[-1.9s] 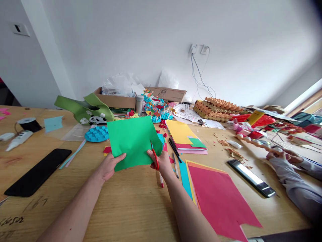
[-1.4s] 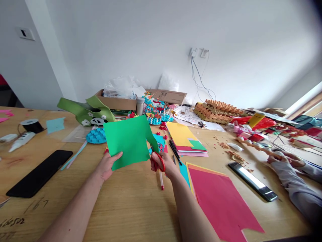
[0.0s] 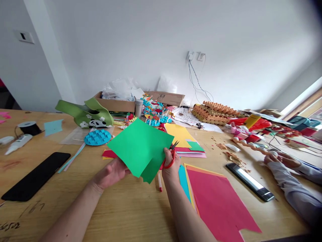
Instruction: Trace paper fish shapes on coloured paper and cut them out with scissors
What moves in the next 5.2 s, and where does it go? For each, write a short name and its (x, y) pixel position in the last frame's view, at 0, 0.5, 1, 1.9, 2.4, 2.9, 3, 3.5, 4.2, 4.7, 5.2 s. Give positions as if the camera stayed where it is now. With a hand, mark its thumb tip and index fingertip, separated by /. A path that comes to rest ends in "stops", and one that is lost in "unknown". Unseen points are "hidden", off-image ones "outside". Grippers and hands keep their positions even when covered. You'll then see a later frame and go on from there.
green paper sheet with notched corner: (141, 148) (129, 146) (118, 147) (119, 150) (121, 151) (121, 151) (121, 151) (121, 149) (122, 150) stops
red-handled scissors: (170, 157) (158, 159) (156, 174) (152, 176) stops
left hand: (111, 164)/(132, 151) (116, 149)/(122, 146) (109, 146)/(116, 143) (108, 148)/(115, 144) (110, 149)/(117, 145) (110, 149)/(116, 145) (110, 149)/(116, 145) (110, 149)/(115, 145) (112, 149)/(118, 145) (113, 150)/(119, 146) (114, 150)/(121, 147)
right hand: (165, 148)/(168, 156) (152, 150)/(154, 158) (145, 175)/(153, 179) (141, 179)/(149, 184) (139, 177)/(146, 182) (139, 176)/(147, 182) (139, 176)/(147, 181) (139, 176)/(148, 177) (139, 176)/(148, 177) (138, 179)/(147, 177) (137, 179)/(147, 177)

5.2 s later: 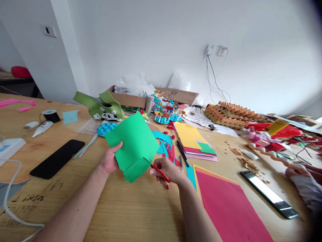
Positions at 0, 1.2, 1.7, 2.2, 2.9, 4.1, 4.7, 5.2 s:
green paper sheet with notched corner: (133, 144) (131, 139) (126, 137) (126, 135) (114, 128) (115, 129) (117, 130) (129, 137)
red-handled scissors: (159, 172) (159, 176) (161, 190) (162, 211) stops
small green paper strip: hidden (132, 187) (132, 187) (132, 187) (126, 190) hidden (126, 147) (126, 147)
left hand: (125, 143)/(131, 141) (123, 142)/(128, 139) (118, 141)/(123, 136) (116, 139)/(122, 134) (100, 134)/(105, 126) (102, 135)/(108, 126) (107, 135)/(117, 130) (114, 140)/(119, 132)
right hand: (146, 173)/(155, 173) (148, 182)/(157, 179) (160, 190)/(162, 183) (166, 203)/(163, 201) (128, 196)/(127, 183) (125, 140)/(123, 145) (99, 173)/(106, 178) (157, 158)/(151, 159)

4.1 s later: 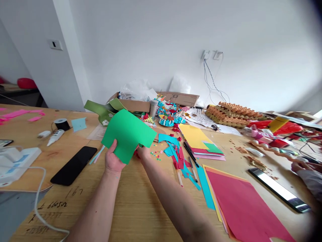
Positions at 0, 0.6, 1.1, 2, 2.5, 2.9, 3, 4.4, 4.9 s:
green paper sheet with notched corner: (127, 134) (130, 135) (143, 141) (261, 175) (254, 211) (251, 211) (249, 210) (246, 197) (246, 197)
left hand: (116, 140)/(120, 132) (121, 141)/(130, 135) (128, 144)/(130, 137) (132, 144)/(147, 141) (135, 145)/(149, 143) (134, 143)/(143, 144) (127, 143)/(134, 143) (120, 145)/(126, 149) (122, 145)/(127, 150)
right hand: (135, 144)/(134, 149) (118, 177)/(124, 182) (173, 160)/(166, 161) (305, 175)/(303, 173) (282, 201)/(288, 203) (281, 203)/(280, 204) (278, 204)/(277, 206) unknown

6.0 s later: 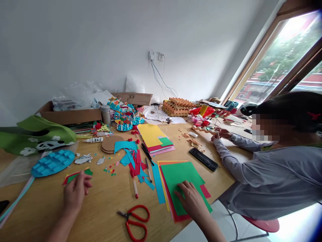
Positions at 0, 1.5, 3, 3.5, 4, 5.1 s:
yellow paper sheet: (151, 134) (149, 134) (150, 134) (153, 128) (156, 121) (164, 125)
left hand: (85, 171)/(90, 178) (125, 156)/(129, 162) stops
right hand: (177, 190)/(177, 189) (156, 141)/(157, 140) (157, 138)/(159, 137) unknown

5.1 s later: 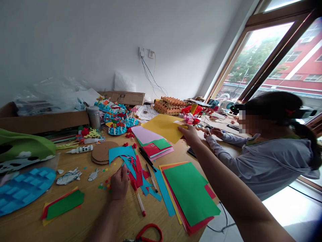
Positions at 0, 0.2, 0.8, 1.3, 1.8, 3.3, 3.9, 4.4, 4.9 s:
yellow paper sheet: (164, 127) (167, 132) (135, 152) (104, 145) (85, 148) (99, 157) (119, 163) (121, 170) (124, 178)
lilac paper sheet: (145, 135) (145, 135) (145, 135) (145, 135) (145, 135) hidden (139, 110) (107, 153) (98, 138)
green paper sheet: (160, 143) (160, 143) (160, 143) (160, 143) (160, 143) (146, 129) (161, 116) (137, 174) (128, 158)
left hand: (125, 165)/(129, 173) (127, 165)/(130, 171) (117, 159)/(126, 152) (100, 154)/(104, 146) (84, 154)/(81, 143) (93, 156)/(91, 146) (109, 157)/(111, 149) unknown
right hand: (178, 127)/(179, 126) (183, 133)/(186, 132) (157, 157)/(161, 156) (154, 161)/(154, 160) (158, 144)/(158, 139) (152, 134)/(153, 131) (168, 114)/(165, 112) (126, 182)/(119, 169) (136, 156)/(128, 149)

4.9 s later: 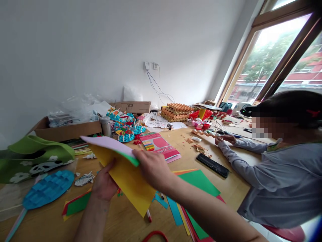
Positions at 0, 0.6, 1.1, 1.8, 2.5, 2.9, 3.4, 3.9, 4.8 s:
yellow paper sheet: (130, 182) (127, 171) (124, 181) (110, 175) (129, 180) (131, 182) (130, 189) (132, 195) (122, 181)
lilac paper sheet: (108, 144) (121, 98) (75, 78) (115, 171) (115, 155) (118, 159) (123, 176) (138, 201) (127, 122)
green paper sheet: (128, 158) (146, 117) (111, 117) (122, 154) (144, 140) (162, 122) (108, 151) (110, 157) (118, 177)
left hand: (117, 161)/(120, 153) (117, 161)/(121, 157) (113, 161)/(115, 155) (106, 157)/(113, 154) (104, 158)/(110, 151) (108, 159)/(114, 152) (113, 158)/(120, 152) (117, 157)/(127, 151) (112, 159)/(117, 154)
right hand: (140, 160)/(132, 153) (169, 110)/(169, 113) (161, 116)/(166, 125) (148, 142)/(151, 146) (168, 127)/(169, 136) (183, 117)/(177, 117) (132, 168)/(123, 156) (121, 184)/(124, 154) (159, 123)/(157, 122)

